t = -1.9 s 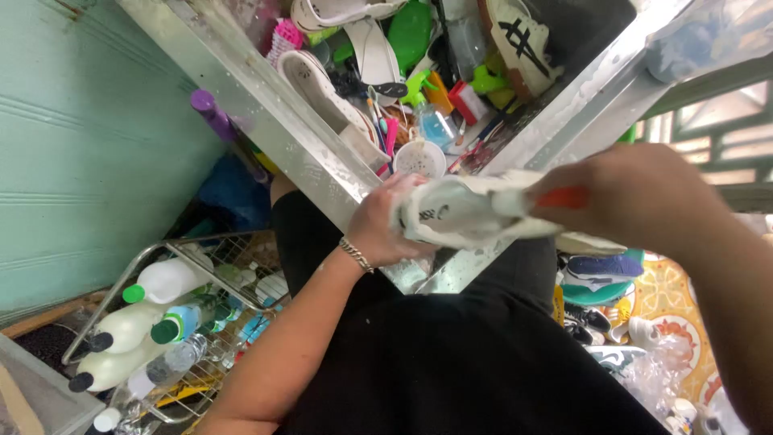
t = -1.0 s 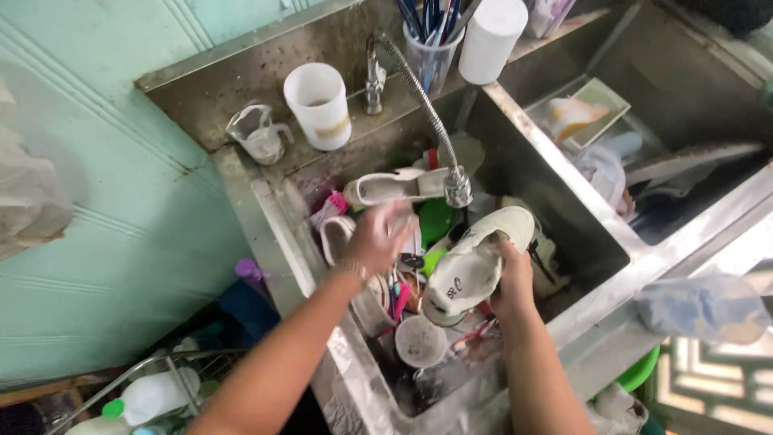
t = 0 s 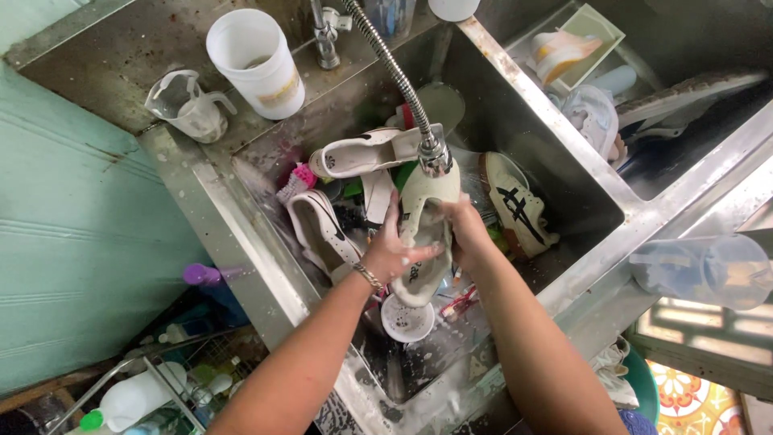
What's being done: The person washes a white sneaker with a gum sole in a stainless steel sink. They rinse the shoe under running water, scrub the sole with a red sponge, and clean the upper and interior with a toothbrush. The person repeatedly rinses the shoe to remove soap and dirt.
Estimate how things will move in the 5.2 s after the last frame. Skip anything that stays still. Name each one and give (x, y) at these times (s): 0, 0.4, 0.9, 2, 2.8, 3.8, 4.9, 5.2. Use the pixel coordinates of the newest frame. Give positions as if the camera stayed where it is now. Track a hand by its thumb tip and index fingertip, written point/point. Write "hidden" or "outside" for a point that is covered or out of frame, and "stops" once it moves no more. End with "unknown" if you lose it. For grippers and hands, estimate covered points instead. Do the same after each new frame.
white sneaker with black stripes and gum sole: (426, 232) (432, 215) (434, 203) (456, 197) (416, 247) (488, 168) (410, 236) (403, 223)
left hand: (445, 255)/(396, 196) (420, 213)/(410, 171) (417, 197)/(415, 182) (442, 175)/(433, 206) (409, 224)/(400, 246) (416, 174)/(430, 175) (382, 162)/(391, 155) (375, 156)/(383, 142)
right hand: (434, 213)/(443, 200) (452, 166)/(441, 183) (462, 167)/(463, 172) (470, 159)/(484, 164) (449, 209)/(449, 210) (533, 146)/(530, 145) (460, 241)/(472, 236) (449, 252)/(466, 240)

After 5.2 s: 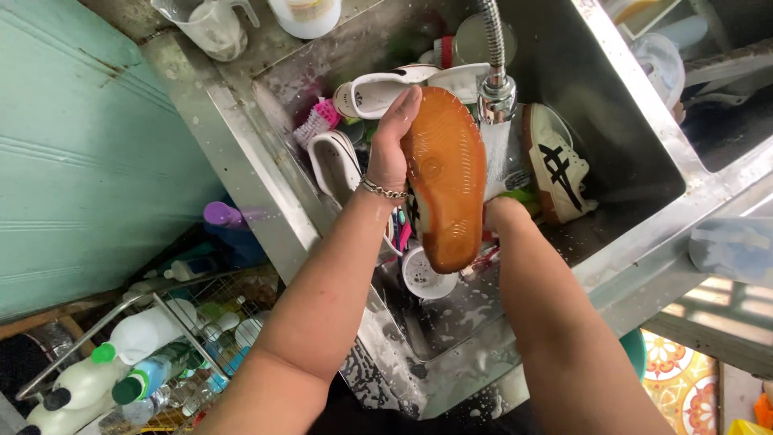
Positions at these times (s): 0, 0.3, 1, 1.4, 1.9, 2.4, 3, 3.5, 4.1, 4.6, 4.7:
white sneaker with black stripes and gum sole: (443, 176) (433, 163) (435, 135) (438, 138) (436, 128) (437, 128) (445, 125) (456, 136) (453, 138) (449, 149) (451, 139)
red sponge: (488, 219) (485, 209) (470, 161) (474, 176) (490, 168) (485, 171) (484, 177) (482, 176) (482, 184) (535, 165) (513, 171)
left hand: (422, 95)/(429, 80) (403, 88)/(416, 92) (418, 116)/(418, 117) (412, 119)/(417, 115) (418, 126)/(411, 94) (423, 127)/(414, 93) (449, 141)/(428, 101) (472, 160)/(447, 124) (432, 133)/(421, 106) (404, 104)/(394, 90) (414, 102)/(420, 96)
right hand: (472, 211)/(491, 200) (477, 216)/(502, 196) (448, 188)/(466, 154) (458, 192)/(465, 177) (465, 174)/(484, 149) (457, 176)/(465, 162) (458, 178)/(468, 160) (461, 178)/(464, 161) (476, 184)/(475, 190) (502, 175)/(528, 140) (481, 183)/(506, 145)

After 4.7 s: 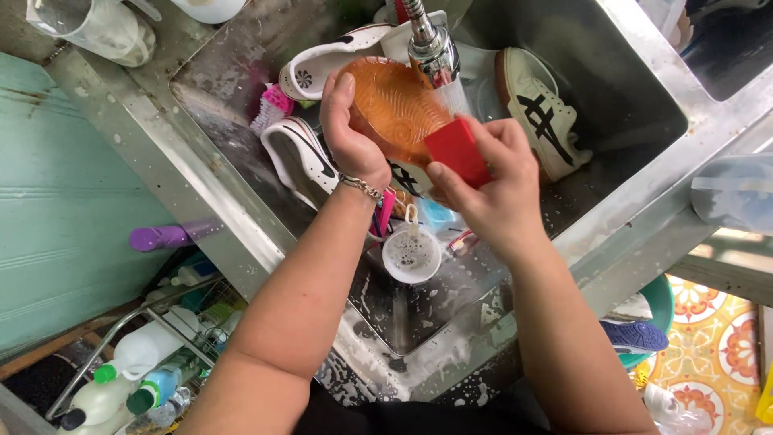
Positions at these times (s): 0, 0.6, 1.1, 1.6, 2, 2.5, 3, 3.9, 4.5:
white sneaker with black stripes and gum sole: (399, 118) (401, 118) (448, 157) (461, 143) (463, 143) (500, 94) (496, 99) (504, 89) (503, 87)
red sponge: (458, 152) (442, 150) (535, 100) (559, 95) hidden hidden hidden hidden hidden
left hand: (345, 84)/(357, 74) (366, 85)/(373, 92) (399, 80)/(417, 87) (412, 56)/(433, 64) (410, 53)/(436, 63) (450, 110)/(451, 132) (487, 126)/(478, 121) (493, 94)/(477, 127) (495, 93)/(475, 115)
right hand: (432, 166)/(457, 117) (430, 161)/(446, 117) (517, 98)/(566, 58) (550, 103)/(586, 67) (487, 105)/(486, 141) (510, 87)/(514, 83) (482, 68)/(529, 78) (509, 68)/(529, 72) (498, 78)/(545, 72)

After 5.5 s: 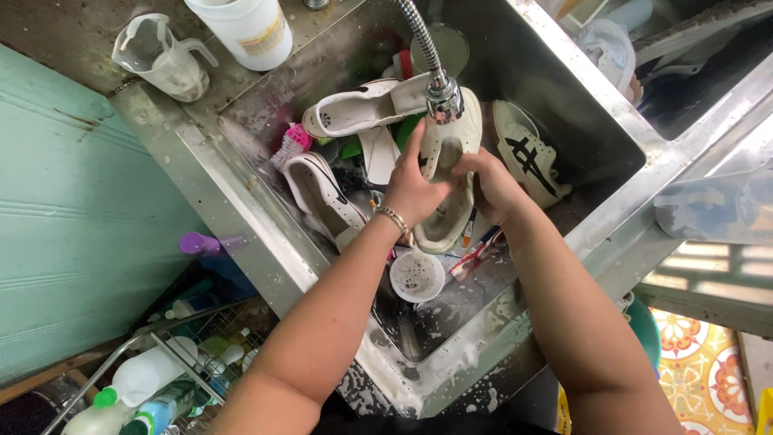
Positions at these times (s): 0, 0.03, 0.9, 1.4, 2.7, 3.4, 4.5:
white sneaker with black stripes and gum sole: (448, 169) (449, 169) (469, 146) (485, 130) (480, 133) (475, 127) (470, 129)
left hand: (458, 181)/(424, 121) (453, 176)/(426, 120) (457, 132)/(452, 128) (474, 146)/(465, 119) (465, 144)/(466, 139) (451, 122)/(448, 115) (462, 127)/(464, 138)
right hand: (450, 165)/(448, 148) (451, 166)/(449, 147) (481, 151)/(475, 132) (495, 161)/(502, 103) (469, 162)/(474, 145) (468, 160)/(475, 125) (459, 163)/(472, 132)

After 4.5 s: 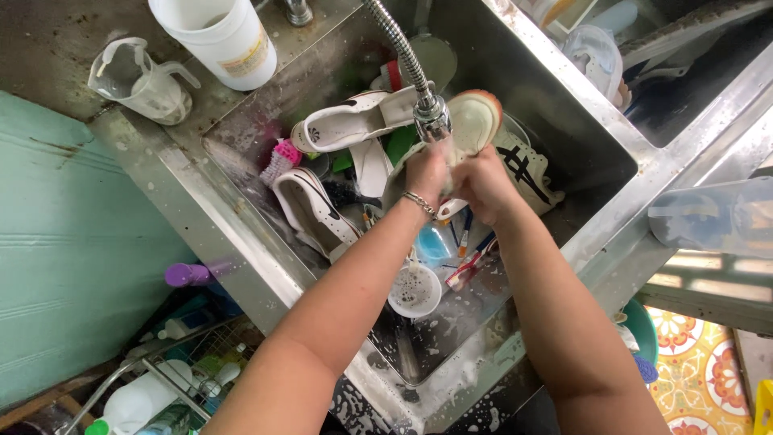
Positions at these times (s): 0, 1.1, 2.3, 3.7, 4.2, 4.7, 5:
white sneaker with black stripes and gum sole: (459, 139) (458, 146) (463, 162) (481, 155) (480, 166) (482, 159) (478, 166)
left hand: (451, 138)/(454, 147) (449, 135)/(460, 153) (430, 148)/(440, 147) (422, 134)/(439, 129) (472, 149)/(460, 122) (480, 122)/(460, 130) (473, 111)/(449, 139)
right hand: (449, 174)/(462, 141) (445, 157)/(459, 136) (465, 140)/(483, 119) (490, 116)/(502, 128) (476, 138)/(490, 142) (487, 120)/(499, 133) (478, 126)/(490, 138)

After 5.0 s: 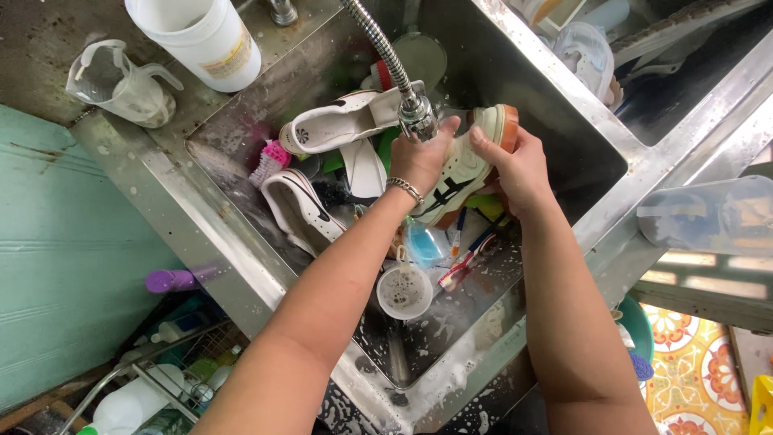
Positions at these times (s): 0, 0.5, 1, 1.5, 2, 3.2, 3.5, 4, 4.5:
white sneaker with black stripes and gum sole: (467, 167) (470, 161) (480, 155) (470, 162) (481, 151) (476, 133) (471, 129) (462, 141) (473, 117)
left hand: (461, 111)/(439, 139) (460, 119)/(440, 140) (471, 132)/(454, 121) (446, 114)/(432, 137) (441, 122)/(438, 117) (474, 140)/(433, 173) (476, 165)/(458, 165) (467, 143)/(444, 163) (461, 135)/(462, 153)
right hand: (466, 126)/(480, 138) (476, 119)/(483, 135) (497, 112)/(502, 133) (474, 127)/(489, 135) (503, 107)/(505, 132) (486, 122)/(496, 110) (480, 127)/(510, 111) (450, 132)/(462, 118) (459, 125)/(507, 89)

